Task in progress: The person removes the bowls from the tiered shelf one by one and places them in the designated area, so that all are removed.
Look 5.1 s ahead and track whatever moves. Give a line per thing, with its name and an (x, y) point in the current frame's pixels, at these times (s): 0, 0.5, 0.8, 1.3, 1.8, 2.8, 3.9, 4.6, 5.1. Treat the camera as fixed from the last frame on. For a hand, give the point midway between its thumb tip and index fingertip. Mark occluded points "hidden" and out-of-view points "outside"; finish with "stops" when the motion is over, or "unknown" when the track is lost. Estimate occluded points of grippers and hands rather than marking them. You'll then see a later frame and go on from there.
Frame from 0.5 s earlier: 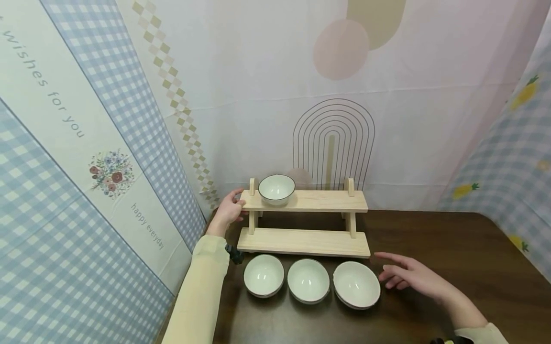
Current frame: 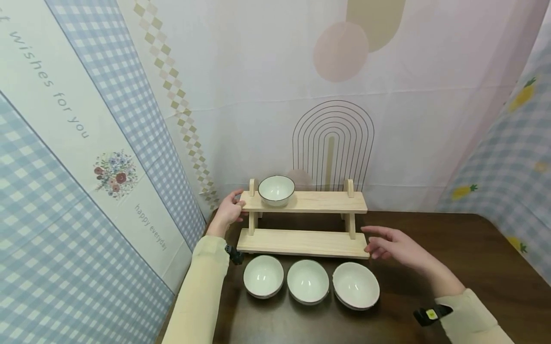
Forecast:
white bowl with dark rim: (276, 191) (276, 191) (276, 191) (276, 191) (277, 190) (278, 191) (279, 191) (284, 192) (306, 198)
right hand: (366, 234) (334, 220) (318, 208) (302, 185) (293, 182) (294, 186) (296, 190) (299, 193) (321, 201)

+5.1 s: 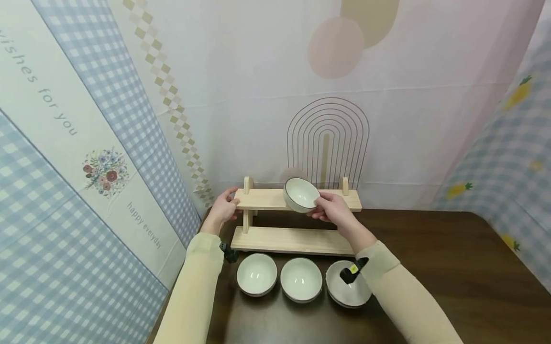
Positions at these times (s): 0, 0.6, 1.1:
white bowl with dark rim: (301, 195) (331, 226) (381, 249)
right hand: (316, 198) (347, 224) (397, 243)

